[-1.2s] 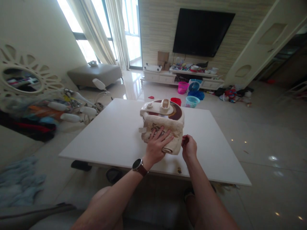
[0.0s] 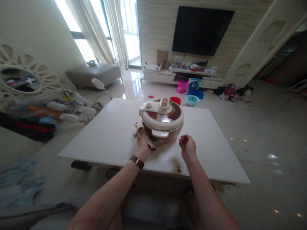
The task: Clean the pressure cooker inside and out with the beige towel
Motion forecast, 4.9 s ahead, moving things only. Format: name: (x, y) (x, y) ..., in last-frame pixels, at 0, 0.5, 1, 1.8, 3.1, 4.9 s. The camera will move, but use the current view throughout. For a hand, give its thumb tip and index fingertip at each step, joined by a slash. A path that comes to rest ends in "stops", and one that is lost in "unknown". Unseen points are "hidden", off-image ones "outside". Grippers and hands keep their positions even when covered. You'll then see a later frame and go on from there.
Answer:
beige patterned towel: (143, 135) (156, 147) (138, 119) (138, 121) (178, 151) (178, 140)
left hand: (144, 133)/(144, 131) (154, 141)/(155, 140) (143, 124)/(141, 120) (141, 123)/(140, 121) unknown
right hand: (185, 135)/(184, 137) (186, 136)/(185, 137) (185, 135)/(184, 137) (184, 136)/(184, 138) (190, 143)/(183, 145) (179, 138)/(178, 136)

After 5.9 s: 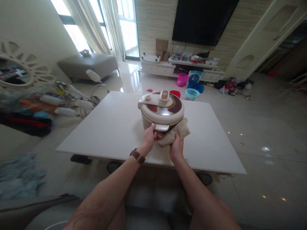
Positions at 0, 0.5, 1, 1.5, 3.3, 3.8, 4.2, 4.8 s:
beige patterned towel: (170, 136) (166, 137) (189, 127) (186, 117) (186, 120) (179, 132) (178, 130) (176, 128)

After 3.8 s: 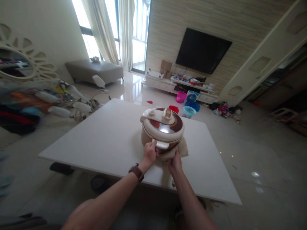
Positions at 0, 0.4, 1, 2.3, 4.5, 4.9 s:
beige patterned towel: (177, 150) (177, 149) (176, 146) (168, 156) (176, 151) (170, 138)
right hand: (176, 148)/(171, 148) (175, 149)/(173, 145) (171, 151)/(170, 149) (171, 154)/(167, 150) (176, 149)/(173, 147) (166, 153)/(167, 141)

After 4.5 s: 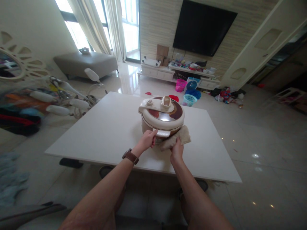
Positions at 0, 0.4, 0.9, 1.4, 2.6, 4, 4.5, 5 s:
beige patterned towel: (177, 139) (171, 127) (193, 137) (199, 141) (201, 142) (186, 152) stops
cream and brown pressure cooker: (163, 119) (162, 118) (162, 119) (163, 119) (151, 123) (150, 123) (148, 124) (154, 129)
left hand: (158, 130)/(155, 141) (158, 129)/(155, 141) (158, 130)/(158, 139) (170, 132)/(168, 140) (130, 127)/(129, 133) (133, 126)/(135, 133) (134, 126)/(136, 132) (133, 124)/(134, 129)
right hand: (177, 137)/(174, 135) (167, 142)/(168, 129) (196, 135)/(193, 134) (202, 139)/(199, 137) (203, 140)/(200, 139) (183, 122)/(183, 122) unknown

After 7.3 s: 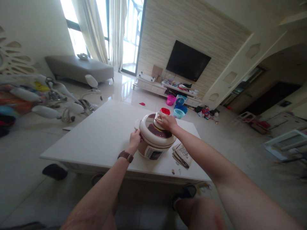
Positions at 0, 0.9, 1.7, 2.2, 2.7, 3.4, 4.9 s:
cream and brown pressure cooker: (155, 136) (156, 136) (155, 136) (155, 136) (155, 136) (155, 133) (148, 116)
left hand: (140, 129)/(141, 134) (139, 129)/(140, 134) (140, 129)/(141, 133) (139, 129)/(140, 132) (140, 131)/(140, 133) (157, 147)/(146, 142) (160, 144)/(156, 140)
right hand: (155, 119)/(160, 117) (155, 119)/(160, 117) (156, 117)/(161, 116) (155, 116)/(162, 116) (156, 116)/(161, 117) (155, 115)/(161, 114) (149, 98)/(155, 100)

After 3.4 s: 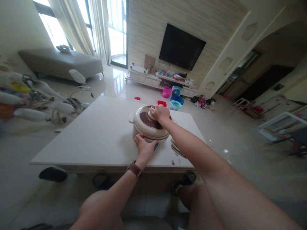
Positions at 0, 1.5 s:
cream and brown pressure cooker: (151, 127) (143, 109)
left hand: (155, 141)/(143, 137) (157, 138)/(153, 134)
right hand: (150, 108)/(157, 107) (142, 91)/(149, 92)

